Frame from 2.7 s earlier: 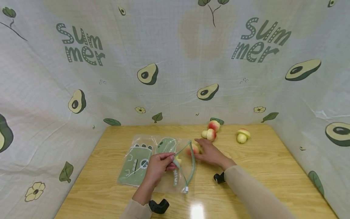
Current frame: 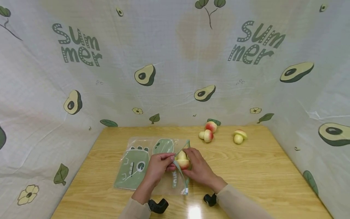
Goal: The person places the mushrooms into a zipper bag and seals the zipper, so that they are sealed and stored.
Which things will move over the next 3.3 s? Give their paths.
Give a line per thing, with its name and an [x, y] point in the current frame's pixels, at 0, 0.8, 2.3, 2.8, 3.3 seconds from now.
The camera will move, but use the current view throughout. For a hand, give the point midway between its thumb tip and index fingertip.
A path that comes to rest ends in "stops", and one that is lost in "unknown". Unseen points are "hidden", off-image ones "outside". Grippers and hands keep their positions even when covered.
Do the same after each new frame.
right hand: [185, 163] [181, 163] [181, 164] [182, 163] [191, 155]

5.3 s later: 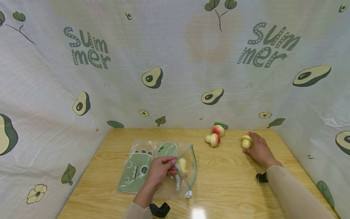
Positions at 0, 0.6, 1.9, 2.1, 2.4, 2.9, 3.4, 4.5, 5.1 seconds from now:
yellow toy mushroom with red cap: [247, 142] [246, 142] [238, 146] [233, 148] [220, 153] [203, 159] [193, 163] [188, 166] [187, 166]
right hand: [249, 142] [249, 142] [240, 148] [235, 151] [223, 156] [205, 163] [195, 167] [190, 170] [190, 169]

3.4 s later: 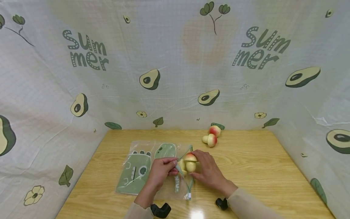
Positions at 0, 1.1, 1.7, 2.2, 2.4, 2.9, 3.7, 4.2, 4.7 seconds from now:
yellow toy mushroom with red cap: [190, 162] [185, 165] stops
right hand: [192, 166] [187, 169] [187, 169] [191, 165] [195, 161] [212, 141] [213, 139] [214, 142] [211, 143]

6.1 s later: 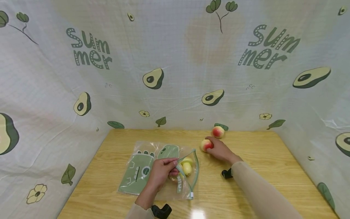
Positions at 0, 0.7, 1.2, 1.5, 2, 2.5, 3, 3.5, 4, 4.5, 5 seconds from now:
yellow toy mushroom with red cap: [207, 145] [210, 149] [212, 153] [210, 159] [200, 168] [194, 170] [189, 170] [187, 169] stops
right hand: [208, 144] [212, 148] [214, 154] [212, 160] [202, 170] [196, 172] [189, 173] [187, 173] [185, 171] [186, 170] [190, 167]

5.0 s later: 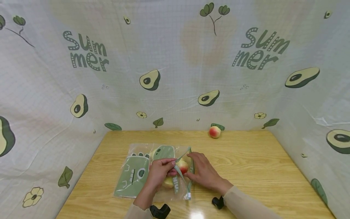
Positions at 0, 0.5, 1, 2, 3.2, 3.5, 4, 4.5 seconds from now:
yellow toy mushroom with red cap: [215, 132] [215, 132] [215, 132] [213, 132] [212, 136] [213, 137] [213, 138] [214, 140]
right hand: [187, 167] [199, 152] [213, 136] [217, 131] [215, 137] [215, 136] [216, 138] [217, 140]

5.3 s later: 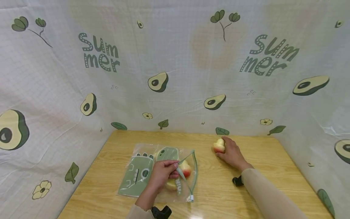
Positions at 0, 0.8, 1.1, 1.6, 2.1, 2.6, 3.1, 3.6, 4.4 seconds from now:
yellow toy mushroom with red cap: [219, 147] [215, 151] [212, 155] [206, 161] [200, 168] [197, 171] [195, 173] [193, 173] [192, 174]
right hand: [222, 146] [217, 152] [214, 156] [209, 163] [203, 169] [198, 173] [196, 174] [194, 175] [192, 175]

